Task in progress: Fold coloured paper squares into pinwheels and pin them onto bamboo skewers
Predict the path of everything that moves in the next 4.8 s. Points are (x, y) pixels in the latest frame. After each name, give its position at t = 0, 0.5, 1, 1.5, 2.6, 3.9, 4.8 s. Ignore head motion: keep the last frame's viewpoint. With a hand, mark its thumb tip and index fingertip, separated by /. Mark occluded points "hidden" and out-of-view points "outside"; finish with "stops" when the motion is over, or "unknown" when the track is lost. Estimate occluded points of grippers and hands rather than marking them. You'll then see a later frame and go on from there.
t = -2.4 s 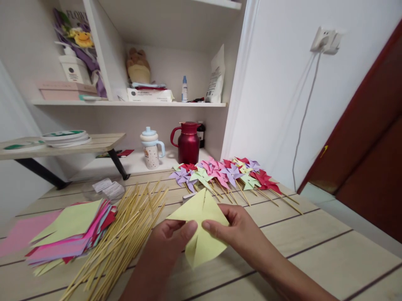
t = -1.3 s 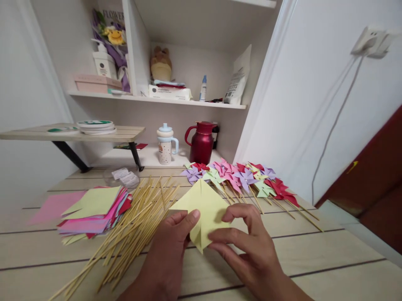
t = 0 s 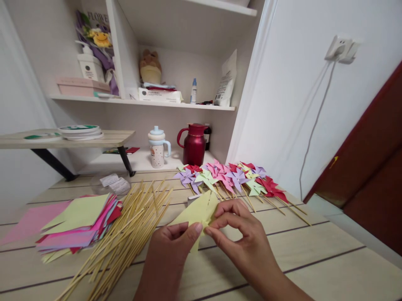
yellow paper pinwheel: (200, 217) (203, 216) (216, 228) (218, 213) (201, 202) (170, 196) (186, 201)
left hand: (204, 223)/(203, 229) (201, 222)/(200, 226) (205, 229)/(210, 232) (188, 208)/(180, 194) (198, 207)/(196, 193) (167, 196)/(170, 190) (184, 202)/(189, 200)
right hand: (209, 226)/(213, 234) (216, 219)/(219, 188) (211, 229)/(215, 233) (215, 214)/(212, 206) (201, 203)/(198, 190) (197, 222)/(184, 206) (194, 214)/(193, 217)

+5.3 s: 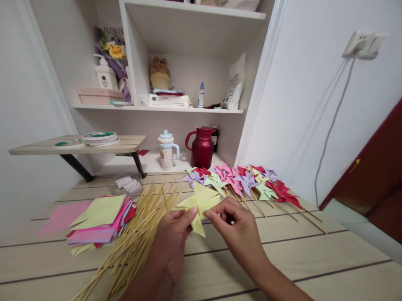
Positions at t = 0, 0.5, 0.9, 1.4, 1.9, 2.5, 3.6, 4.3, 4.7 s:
yellow paper pinwheel: (200, 205) (201, 206) (201, 206) (200, 209) (205, 217) (206, 218) (215, 207) (210, 210) (208, 212)
left hand: (201, 207)/(200, 210) (204, 211)/(199, 214) (203, 210)/(199, 216) (201, 210)/(201, 209) (206, 216)/(205, 215) (206, 217)/(207, 216) (217, 217)/(211, 210) (214, 215)/(209, 206) (205, 212)/(203, 203)
right hand: (207, 211)/(212, 222) (208, 211)/(212, 221) (207, 213)/(211, 221) (215, 205)/(215, 197) (208, 219)/(209, 213) (210, 218)/(212, 222) (215, 210)/(212, 202) (211, 215)/(208, 202) (207, 217)/(204, 205)

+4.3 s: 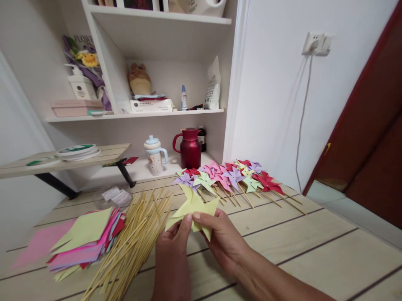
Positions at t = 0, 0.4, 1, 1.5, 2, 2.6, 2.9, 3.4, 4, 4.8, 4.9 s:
yellow paper pinwheel: (195, 212) (193, 214) (173, 208) (179, 212) (186, 209) (185, 208) (186, 207) (187, 208) (188, 209) (194, 213) (194, 211)
left hand: (198, 216)/(195, 207) (190, 214)/(189, 206) (170, 207)/(172, 203) (176, 209)/(181, 210) (184, 210)/(188, 212) (186, 212)/(185, 209) (185, 211)/(183, 206) (185, 211)/(183, 208) (185, 212)/(186, 210) (192, 215)/(195, 213) (191, 213)/(194, 210)
right hand: (195, 216)/(192, 203) (191, 219)/(189, 208) (201, 219)/(188, 213) (197, 222)/(190, 223) (196, 215)/(197, 218) (198, 212)/(200, 220) (198, 212)/(202, 220) (198, 213)/(202, 221) (196, 209)/(198, 192) (196, 217)/(205, 222) (196, 215)/(205, 220)

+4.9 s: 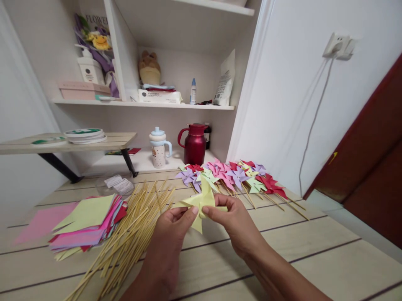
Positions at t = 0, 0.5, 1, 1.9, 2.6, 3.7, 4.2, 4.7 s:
yellow paper pinwheel: (201, 204) (203, 200) (201, 204) (202, 204) (183, 199) (193, 202) stops
left hand: (199, 205)/(200, 204) (205, 210)/(202, 203) (200, 209)/(199, 213) (204, 212)/(200, 214) (184, 202)/(183, 201) (194, 207)/(192, 206) (195, 208)/(193, 212) (198, 210)/(193, 221)
right hand: (203, 208)/(211, 214) (204, 208)/(211, 211) (204, 210)/(210, 214) (201, 211)/(207, 214) (216, 187)/(205, 190) (199, 215)/(206, 215) (201, 211)/(207, 219) (205, 206)/(208, 204)

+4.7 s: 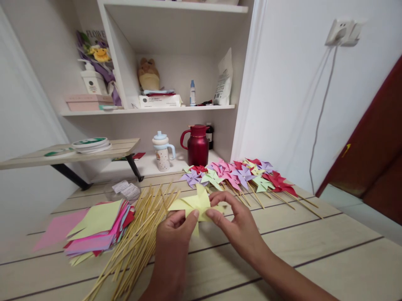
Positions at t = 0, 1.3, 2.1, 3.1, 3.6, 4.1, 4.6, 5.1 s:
yellow paper pinwheel: (199, 206) (210, 214) (214, 209) (209, 214) (205, 213) (186, 207) (182, 204) (171, 198)
left hand: (203, 213)/(199, 225) (209, 217)/(209, 222) (214, 218)/(208, 208) (206, 215)/(206, 212) (203, 215)/(202, 209) (187, 207)/(186, 206) (182, 203)/(182, 200) (171, 200)/(169, 196)
right hand: (210, 208)/(213, 206) (210, 213)/(209, 215) (215, 205)/(211, 203) (210, 211)/(207, 210) (207, 212)/(204, 213) (226, 187)/(218, 184) (220, 190)/(215, 190) (213, 202)/(211, 201)

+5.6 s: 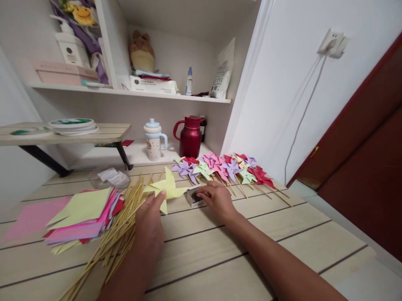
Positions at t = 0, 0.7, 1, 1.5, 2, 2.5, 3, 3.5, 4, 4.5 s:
yellow paper pinwheel: (166, 189) (169, 191) (169, 190) (170, 192) (171, 193) (172, 193) (173, 194) stops
small metal thumbtack: hidden hidden hidden (205, 193) hidden hidden hidden hidden (190, 230) (197, 234)
left hand: (166, 192)/(165, 188) (168, 192)/(168, 189) (168, 193)/(168, 190) (170, 195)/(170, 191) (171, 196)/(171, 194) (174, 196)/(173, 194) (175, 196)/(173, 193) (176, 196)/(175, 195) stops
right hand: (200, 193)/(197, 195) (199, 200)/(194, 204) (200, 196)/(196, 200) (202, 194)/(200, 199) (195, 249)/(195, 252) (193, 248)/(192, 245) (194, 232)/(192, 235) (197, 225)/(192, 229) (196, 227)/(191, 227) (197, 233)/(194, 238)

